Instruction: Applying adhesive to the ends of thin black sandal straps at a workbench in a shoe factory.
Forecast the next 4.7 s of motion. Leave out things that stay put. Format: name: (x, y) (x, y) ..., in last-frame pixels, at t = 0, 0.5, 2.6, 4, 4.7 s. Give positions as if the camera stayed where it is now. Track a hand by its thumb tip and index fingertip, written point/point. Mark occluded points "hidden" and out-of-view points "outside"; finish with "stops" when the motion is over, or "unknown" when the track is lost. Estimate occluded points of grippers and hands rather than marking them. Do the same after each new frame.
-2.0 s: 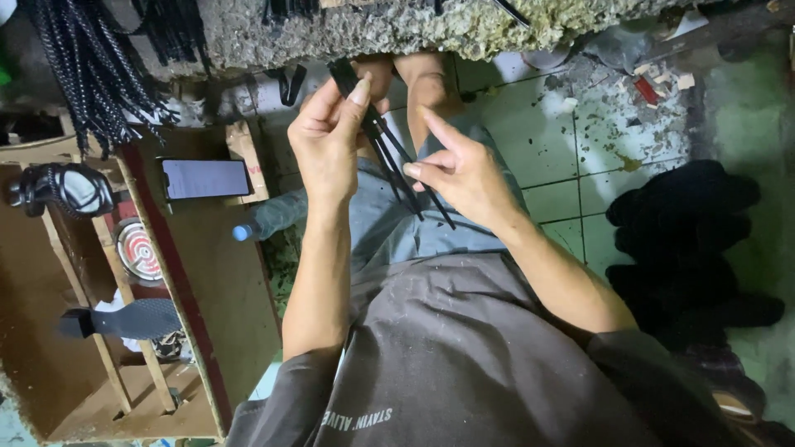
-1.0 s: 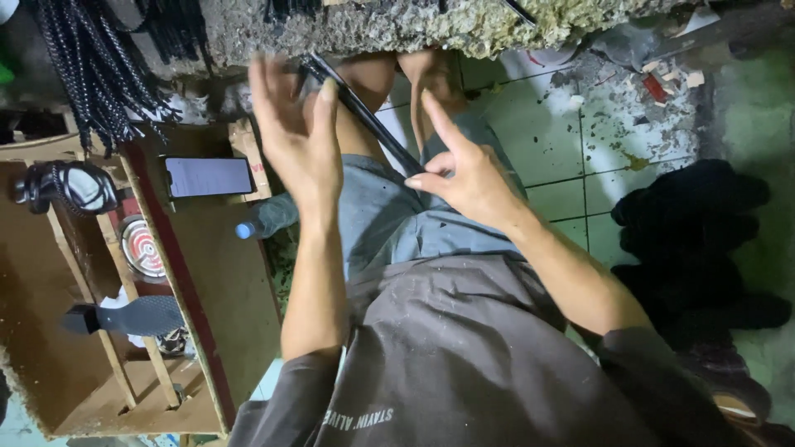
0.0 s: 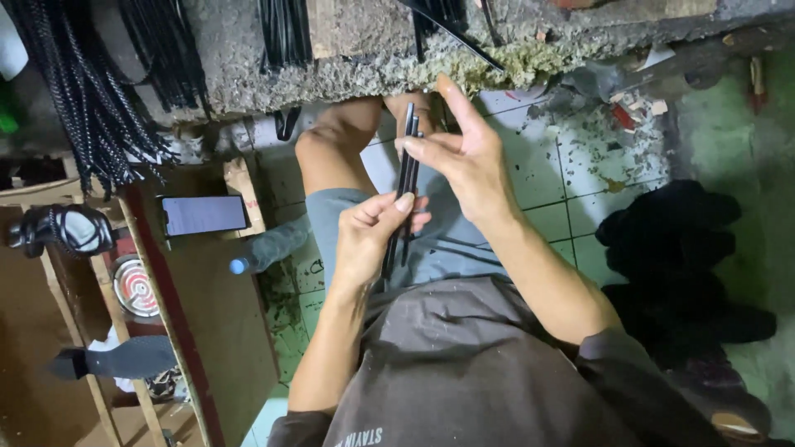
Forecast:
bundle of thin black straps: (404, 192) (394, 223) (389, 212) (385, 233) (366, 197)
left hand: (409, 200)/(418, 195) (411, 189)/(420, 194) (409, 169)/(417, 165) (404, 195)/(412, 179) (329, 140)/(326, 122)
right hand: (408, 147)/(443, 77) (402, 169)/(456, 77) outside (457, 116)/(417, 130) (380, 238)/(391, 159)

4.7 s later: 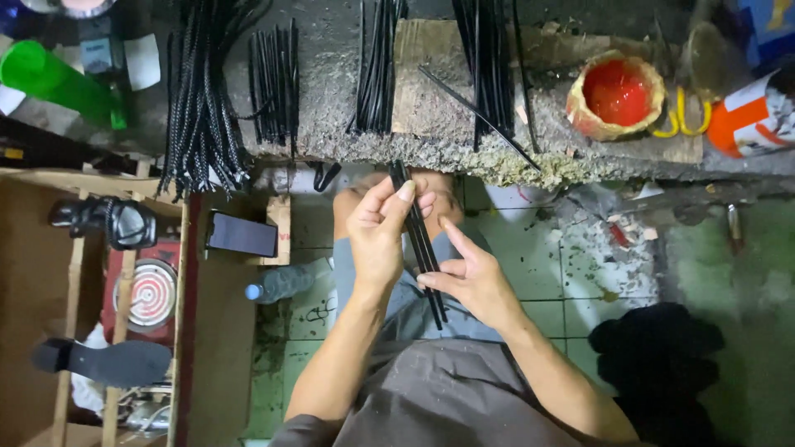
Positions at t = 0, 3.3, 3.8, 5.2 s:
bundle of thin black straps: (478, 115) (478, 115) (478, 115) (443, 188)
left hand: (409, 189)/(406, 176) (254, 91)/(251, 80) (273, 105)/(271, 81) (361, 163)/(363, 162)
right hand: (421, 281)/(441, 218) outside (485, 115)/(490, 70) (442, 222)/(463, 178)

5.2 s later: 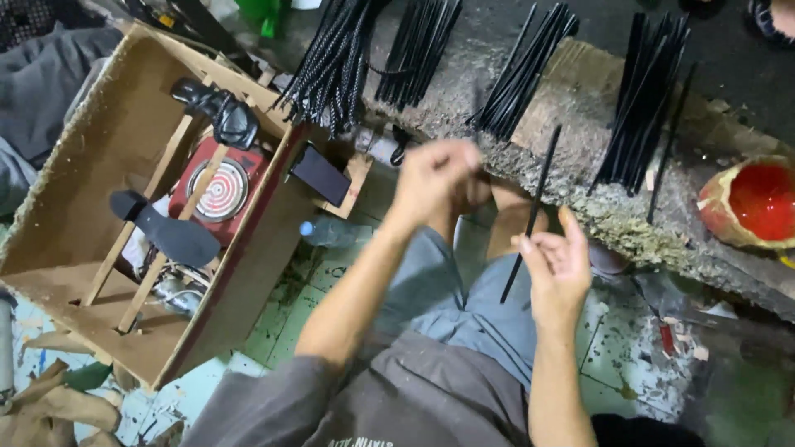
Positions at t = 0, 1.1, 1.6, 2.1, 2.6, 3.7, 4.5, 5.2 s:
bundle of thin black straps: (532, 214) (460, 220) (421, 178) (458, 200) (491, 231) (500, 274) (504, 278) (503, 291)
left hand: (473, 155)/(475, 155) (469, 184)/(470, 182) (423, 154)/(428, 160) (457, 171)/(466, 169) (503, 212)/(509, 217) (527, 248)/(531, 261) (533, 252)/(536, 256) (538, 261)/(542, 265)
right hand: (522, 246)/(563, 213) (477, 209)/(519, 158) (535, 96)/(558, 93) (484, 249)/(521, 211) (506, 244)/(549, 205) (529, 234)/(569, 185) (534, 233)/(586, 185) (537, 241)/(590, 185)

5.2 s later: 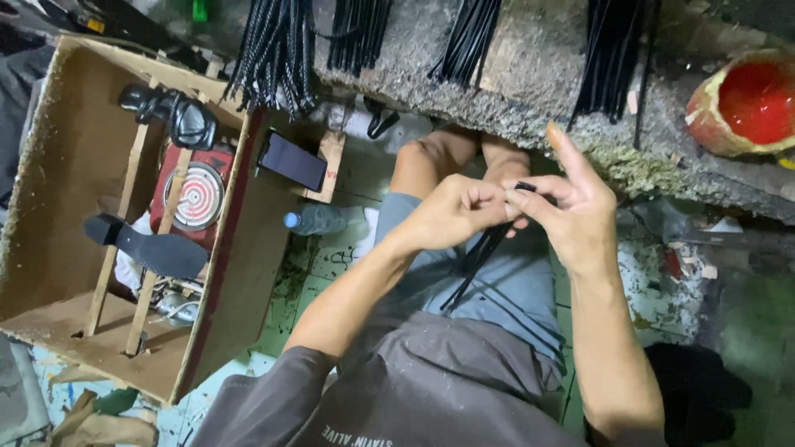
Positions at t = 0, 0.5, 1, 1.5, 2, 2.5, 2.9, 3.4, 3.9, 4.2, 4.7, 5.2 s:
bundle of thin black straps: (487, 246) (507, 244) (506, 244) (492, 253) (473, 253) (475, 250) (473, 249) (492, 201) (479, 202) (474, 193) (466, 186) (491, 231)
left hand: (520, 208)/(525, 210) (543, 218)/(532, 236) (540, 218)/(533, 226) (533, 226)/(549, 210) (509, 224)/(527, 203) (509, 224)/(524, 206) (511, 222)/(528, 201) (508, 170)/(516, 163) (497, 158)/(502, 148) (486, 145)/(489, 129) (464, 136)/(451, 112) (486, 237)/(488, 240)
right hand: (516, 186)/(563, 115) (599, 167)/(679, 104) unknown

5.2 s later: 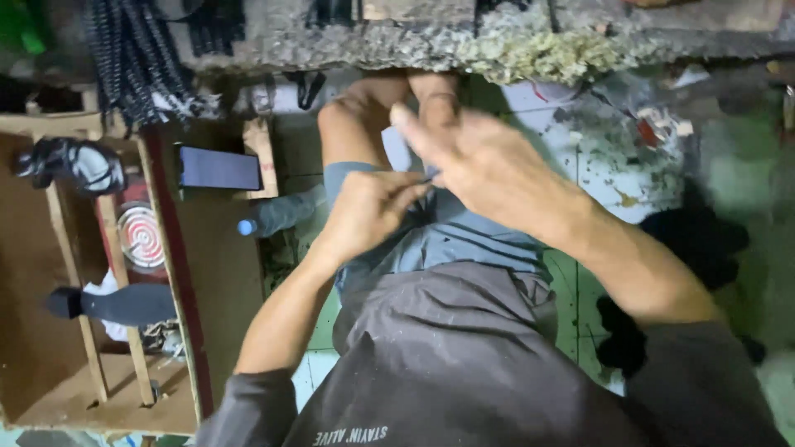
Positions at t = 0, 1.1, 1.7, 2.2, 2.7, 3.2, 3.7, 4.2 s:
bundle of thin black straps: (425, 184) (422, 195) (428, 196) (411, 205) (405, 206) (406, 220) (401, 222) (401, 225)
left hand: (423, 191)/(428, 193) (432, 172)/(437, 157) (446, 174)/(450, 153) (435, 163)/(443, 172) (430, 158)/(428, 163) (440, 173)/(450, 163) (431, 178)/(435, 166) (433, 179)/(444, 166)
right hand: (453, 165)/(409, 124) (433, 149)/(502, 59) (440, 136)/(490, 43) outside/(639, 31) outside/(665, 24) (470, 135)/(433, 147) (492, 124)/(451, 140) (457, 131)/(415, 156)

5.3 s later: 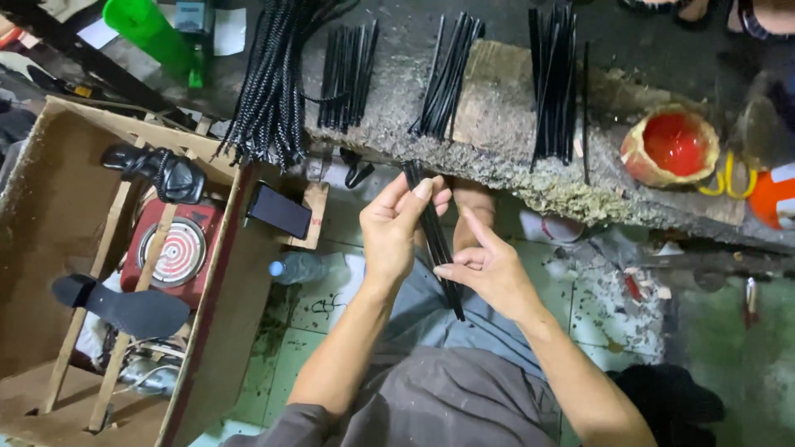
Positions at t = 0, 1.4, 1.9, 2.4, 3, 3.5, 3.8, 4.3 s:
thin black strap: hidden hidden hidden hidden hidden (570, 114) (510, 174) (646, 258)
left hand: (429, 186)/(423, 169) (308, 73)/(301, 58) (303, 69)/(299, 58) (312, 67)/(311, 64) (397, 138)/(399, 159) (504, 181)/(495, 167) (533, 174)/(530, 162) (461, 81)/(451, 68)

